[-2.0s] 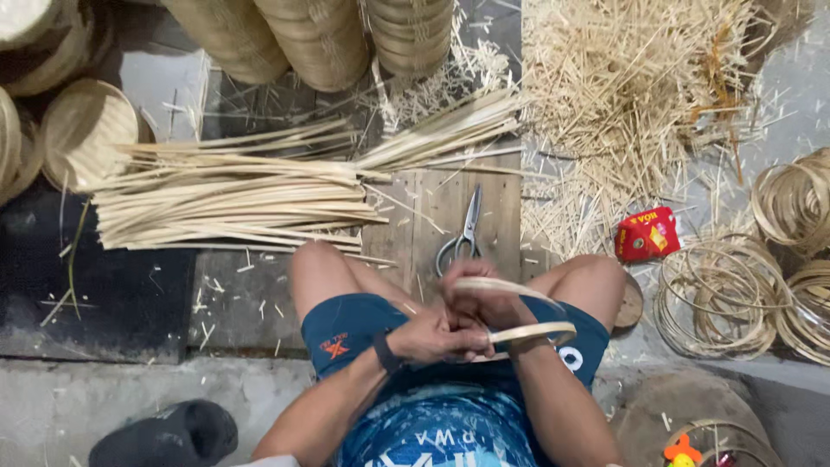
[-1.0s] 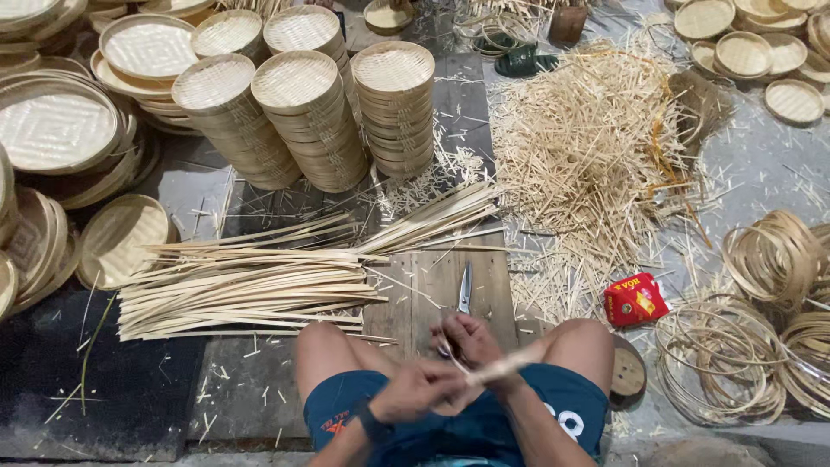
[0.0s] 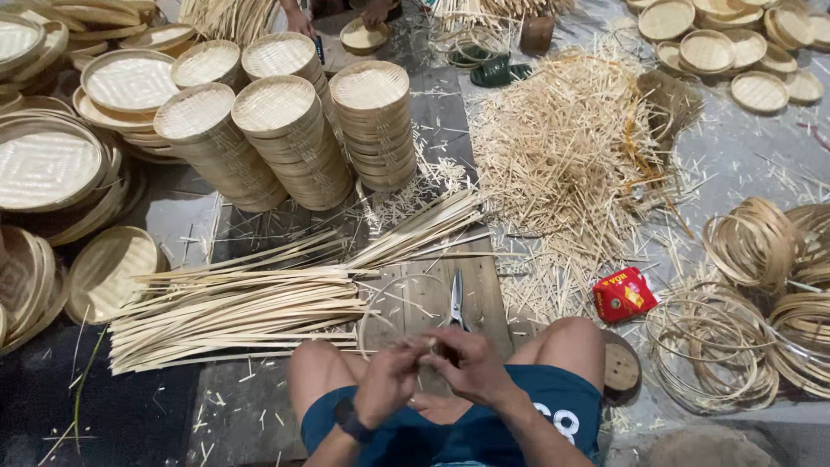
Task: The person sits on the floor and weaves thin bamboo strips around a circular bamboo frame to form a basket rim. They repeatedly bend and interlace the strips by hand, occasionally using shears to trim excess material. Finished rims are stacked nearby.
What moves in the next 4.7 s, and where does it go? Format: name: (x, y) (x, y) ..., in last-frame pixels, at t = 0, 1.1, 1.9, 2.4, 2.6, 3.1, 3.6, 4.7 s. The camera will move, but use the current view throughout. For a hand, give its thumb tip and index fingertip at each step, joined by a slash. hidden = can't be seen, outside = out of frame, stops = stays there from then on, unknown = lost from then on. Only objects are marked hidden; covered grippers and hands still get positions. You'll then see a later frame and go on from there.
bamboo strip hoop: (409, 322) (410, 392) (447, 393) (466, 391) (468, 393) (397, 316) (411, 329) (456, 438)
left hand: (415, 360)/(423, 355) (416, 354)/(420, 353) (410, 348)/(410, 351) (435, 379)/(437, 368) (435, 385)/(437, 374) (429, 365)/(431, 359) (408, 341)/(406, 332) (415, 345)/(419, 387)
right hand: (433, 361)/(431, 353) (421, 361)/(428, 358) (452, 354)/(450, 334) (442, 379)/(448, 396) (430, 429)/(446, 438) (480, 377)/(488, 392) (483, 352)/(482, 345) (429, 384)/(431, 375)

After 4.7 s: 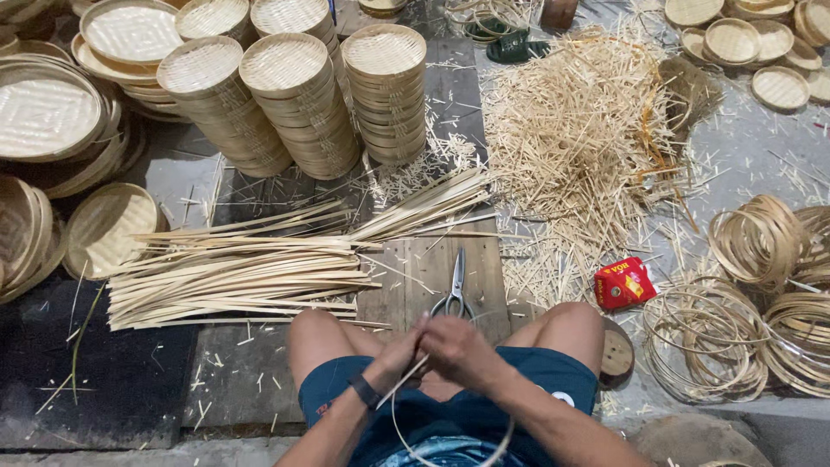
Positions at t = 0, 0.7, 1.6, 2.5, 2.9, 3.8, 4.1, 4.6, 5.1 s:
bamboo strip hoop: (453, 409) (447, 365) (449, 347) (435, 306) (437, 311) hidden hidden hidden hidden
left hand: (417, 317)/(418, 358) (409, 305)/(406, 329) (404, 298)/(405, 322) (370, 290)/(378, 318) (374, 287)/(382, 315) (340, 306)/(332, 300) (296, 312)/(297, 295) (301, 302)/(303, 299) (326, 288)/(324, 282)
right hand: (429, 355)/(433, 346) (468, 299)/(461, 321) (492, 298)/(485, 324) (501, 315)/(484, 346) (508, 311)/(480, 330) (531, 173)/(513, 164) (472, 286)/(467, 293) (464, 323)/(456, 328) (445, 318)/(441, 329)

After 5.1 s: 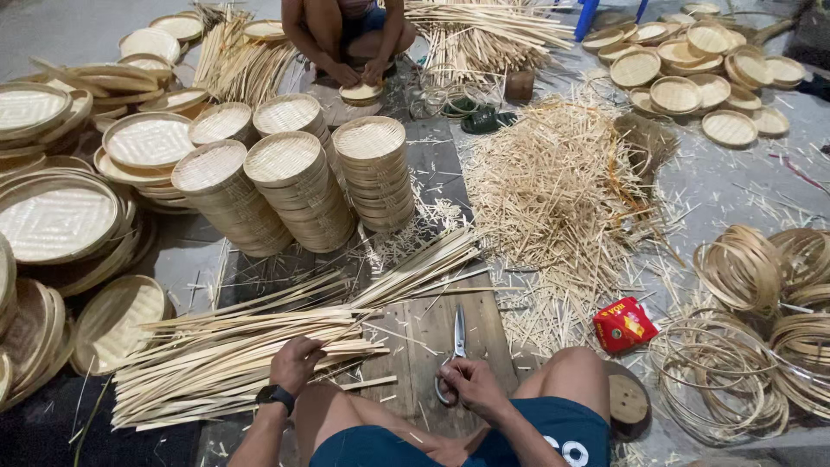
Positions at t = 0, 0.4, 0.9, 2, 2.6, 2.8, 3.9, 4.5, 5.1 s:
bamboo strip hoop: (292, 348) (302, 345) (378, 347) (462, 448) (463, 438) (460, 441) (434, 336) (449, 305) (458, 316)
left hand: (324, 351)/(321, 345) (329, 358)/(321, 348) (405, 355)/(398, 349) (403, 372)/(401, 392) (422, 380)/(429, 391) (444, 393)/(444, 408) (375, 307)/(386, 314) (420, 337)/(429, 334) (429, 351)/(439, 353)
right hand: (444, 369)/(441, 382) (440, 373)/(437, 384) (455, 347)/(452, 335) (507, 359)/(521, 379) (476, 407)/(461, 392) (479, 423)/(457, 410) (499, 364)/(496, 360) (468, 353)/(469, 346) (466, 341)/(464, 337)

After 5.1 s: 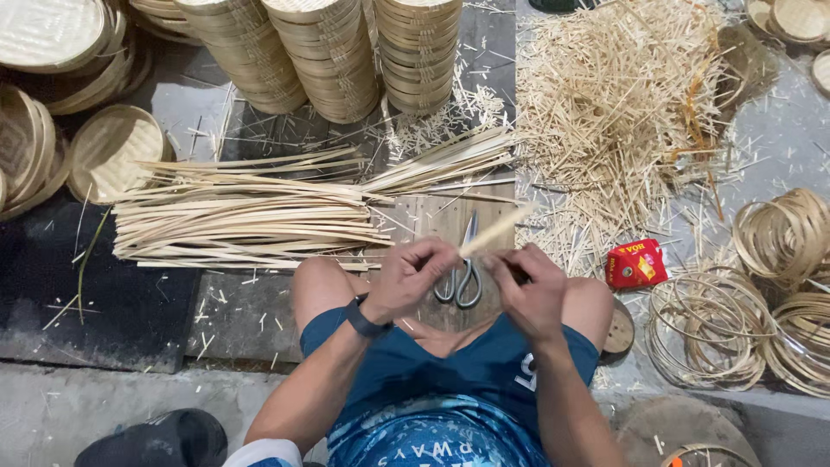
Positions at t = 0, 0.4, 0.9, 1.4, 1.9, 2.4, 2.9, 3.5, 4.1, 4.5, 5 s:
bamboo strip hoop: (490, 233) (483, 260) (482, 261) (470, 259) (495, 281) (459, 249) (525, 331) (484, 243) (492, 339) (413, 313) (444, 333)
left hand: (452, 263)/(460, 267) (461, 280)/(465, 277) (447, 277)/(453, 282) (440, 283)/(447, 280) (449, 300)/(454, 301) (450, 288)/(459, 282) (479, 337)/(485, 337) (456, 269)/(462, 256) (451, 287)/(451, 289) (435, 284)/(437, 284) (440, 278)/(439, 291)
right hand: (492, 261)/(491, 257) (489, 271)/(499, 255) (481, 295)/(478, 294) (458, 289)/(457, 277) (471, 272)/(463, 272) (470, 284)/(470, 267) (468, 287)/(466, 292) (463, 279)/(462, 274) (464, 285)/(464, 280) (450, 295)/(448, 288) (456, 288)/(459, 280)

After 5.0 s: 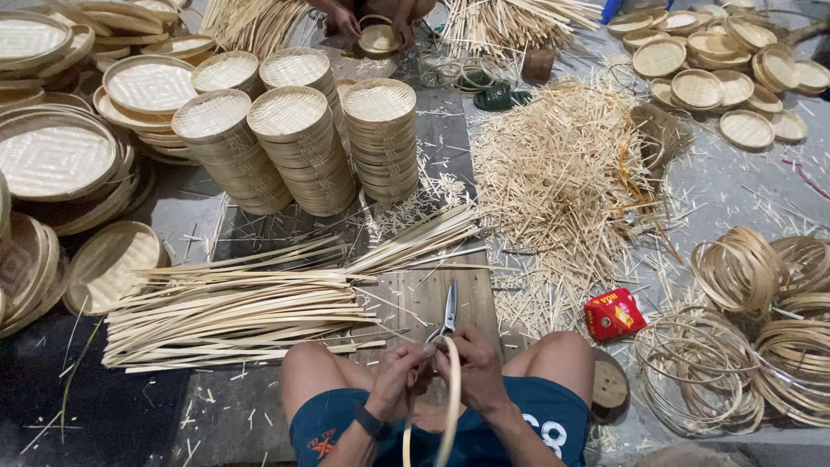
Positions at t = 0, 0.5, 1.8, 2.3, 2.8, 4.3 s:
bamboo strip hoop: (433, 402) (424, 361) hidden (453, 410) (444, 441) (431, 395)
left hand: (425, 346)/(425, 360) (392, 331)/(389, 328) (410, 366)/(413, 360) (418, 359)/(425, 364) (418, 336)/(422, 385) (404, 335)/(392, 359)
right hand: (438, 354)/(440, 345) (491, 328)/(484, 325) (452, 404)/(453, 405) (435, 375)/(435, 359) (428, 389)/(427, 379) (464, 336)/(465, 363)

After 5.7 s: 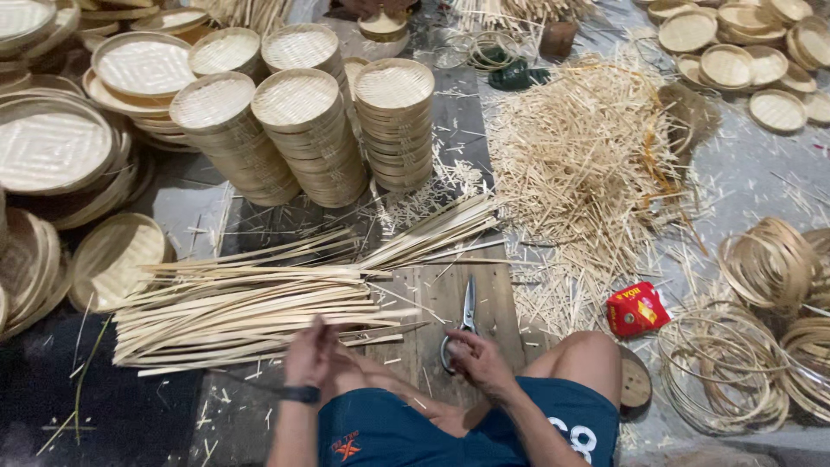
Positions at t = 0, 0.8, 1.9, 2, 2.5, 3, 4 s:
bamboo strip hoop: (318, 324) (431, 378) (461, 428) stops
left hand: (313, 319)/(320, 325) (256, 341)/(271, 339) (386, 342)/(382, 360) (382, 340)/(378, 360) (384, 340)/(380, 359) (440, 371)/(443, 390) (466, 402)/(470, 418)
right hand: (452, 345)/(445, 335) (586, 299)/(566, 296) (526, 331)/(523, 356) (536, 324)/(524, 342) (532, 334)/(538, 358) (494, 406)/(470, 389) (480, 405)/(472, 393)

